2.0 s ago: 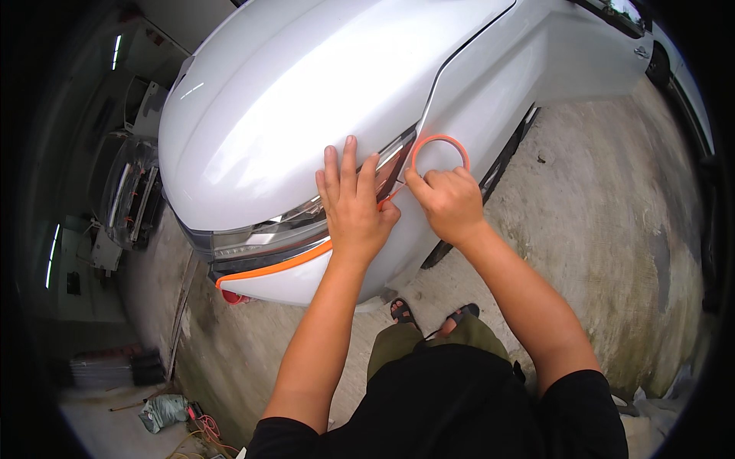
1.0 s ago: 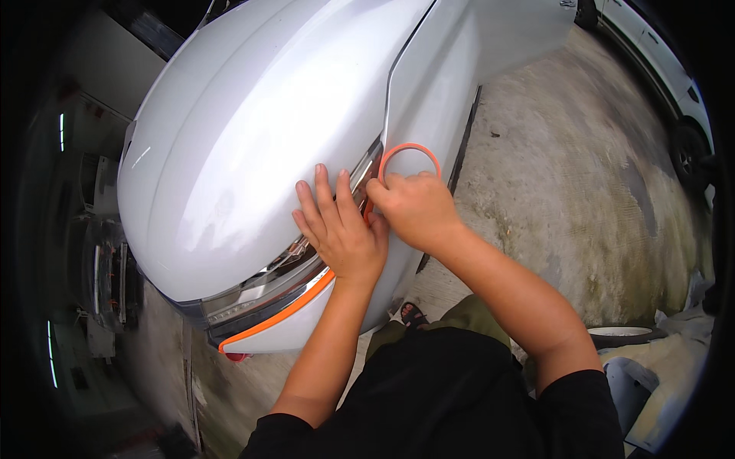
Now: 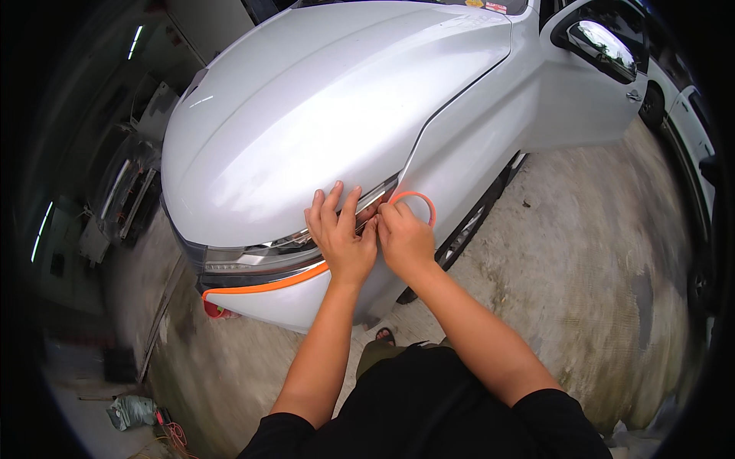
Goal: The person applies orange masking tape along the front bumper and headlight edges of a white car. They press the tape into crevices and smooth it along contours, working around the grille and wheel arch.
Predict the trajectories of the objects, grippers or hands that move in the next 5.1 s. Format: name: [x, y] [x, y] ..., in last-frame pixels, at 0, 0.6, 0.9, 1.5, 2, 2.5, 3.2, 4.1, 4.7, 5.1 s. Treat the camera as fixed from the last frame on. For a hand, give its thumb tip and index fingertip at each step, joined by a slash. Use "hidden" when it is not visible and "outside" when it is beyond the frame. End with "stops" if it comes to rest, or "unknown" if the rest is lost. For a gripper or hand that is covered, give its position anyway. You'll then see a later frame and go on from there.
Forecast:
roll of orange masking tape: [412, 211] [409, 214] [472, 180] [534, 302] [483, 316] [447, 294] [440, 237] hidden hidden hidden
left hand: [370, 218]/[359, 190] [384, 221]/[376, 213] [388, 216]/[372, 202] [367, 225]/[362, 215] [483, 319]/[475, 309] [436, 292]/[423, 289] [392, 218]/[383, 217] [376, 219]/[374, 219] [370, 216]/[378, 214] [365, 217]/[376, 216]
right hand: [379, 220]/[382, 215] [402, 203]/[403, 205] [468, 175]/[466, 174] [529, 305]/[527, 295] [486, 333]/[474, 295] [443, 326]/[438, 279] [427, 243]/[440, 227] [410, 245]/[421, 258] stops

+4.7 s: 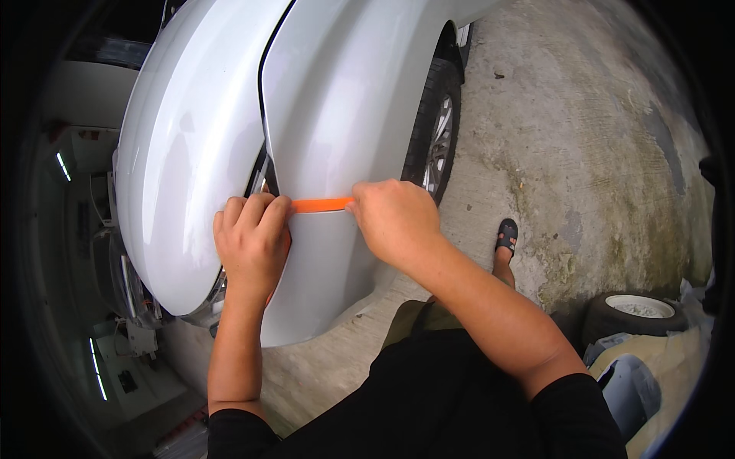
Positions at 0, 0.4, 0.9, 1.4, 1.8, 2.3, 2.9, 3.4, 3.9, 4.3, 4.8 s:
left hand: [281, 208]/[283, 203] [275, 214]/[282, 207] [281, 209]/[282, 208] [277, 207]/[282, 196] [281, 211]/[287, 200] [317, 206]/[317, 207] [275, 211]/[281, 204] [327, 207]/[340, 189] [326, 205]/[337, 192] [334, 203]/[342, 190] [356, 200]/[373, 181]
right hand: [353, 206]/[371, 213] [354, 204]/[370, 211] [349, 205]/[363, 209] [349, 208]/[367, 213] [347, 211]/[367, 217] [346, 209]/[367, 218] [346, 206]/[366, 215] [368, 216]/[373, 215] [380, 201]/[400, 192] [378, 199]/[398, 199] [386, 206]/[403, 209]

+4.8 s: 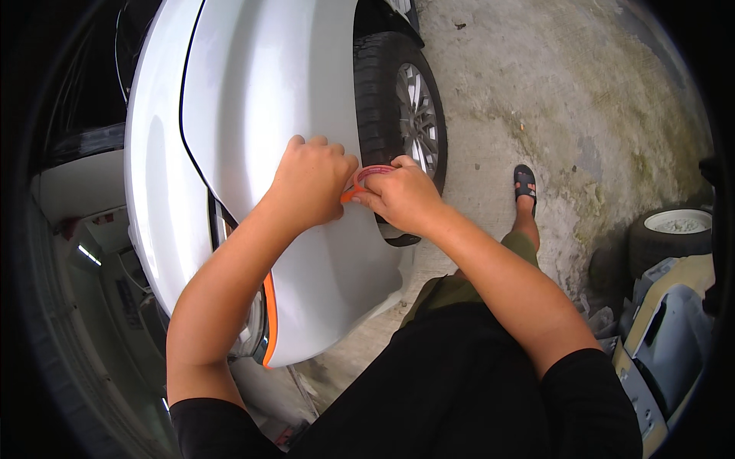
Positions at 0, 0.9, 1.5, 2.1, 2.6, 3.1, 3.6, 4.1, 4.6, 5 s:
roll of orange masking tape: [374, 179] [391, 180] [383, 179] [378, 176] stops
left hand: [324, 205]/[332, 181] [315, 201]/[343, 150] [280, 219]/[323, 153] [244, 249]/[257, 161] [313, 197]/[352, 157] [316, 195]/[357, 142] [325, 196]/[358, 135] [314, 194]/[352, 139] [325, 200]/[362, 139] [336, 189]/[366, 131]
right hand: [356, 200]/[376, 197] [370, 187]/[393, 188] [367, 187]/[389, 188] [365, 184]/[379, 180] [361, 180]/[374, 174] [354, 181]/[370, 179] [352, 182]/[371, 186] stops

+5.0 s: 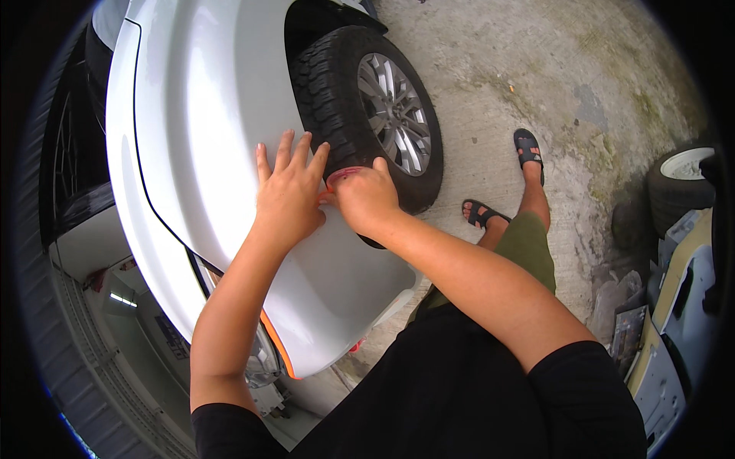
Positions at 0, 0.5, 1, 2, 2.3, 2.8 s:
left hand: [308, 210]/[321, 146] [327, 197]/[339, 136] [324, 192]/[335, 138] [331, 176]/[332, 150] [309, 201]/[309, 174] [361, 257]/[354, 238]
right hand: [322, 201]/[344, 200] [344, 205]/[356, 202] [339, 186]/[342, 184] [349, 199]/[347, 195] [345, 196]/[348, 194] [344, 190]/[345, 190]

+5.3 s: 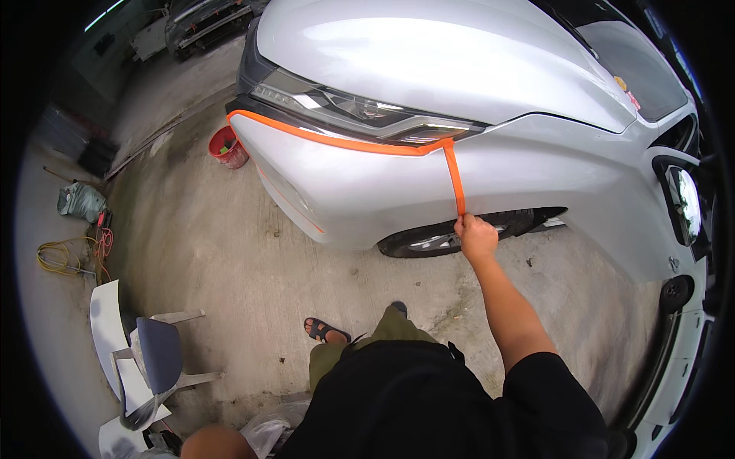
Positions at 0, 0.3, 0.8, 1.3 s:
roll of orange masking tape: hidden hidden [398, 318] [271, 291]
right hand: [459, 217]/[467, 226] [467, 223]/[474, 230] [395, 299]/[394, 302] [263, 283]/[268, 272]

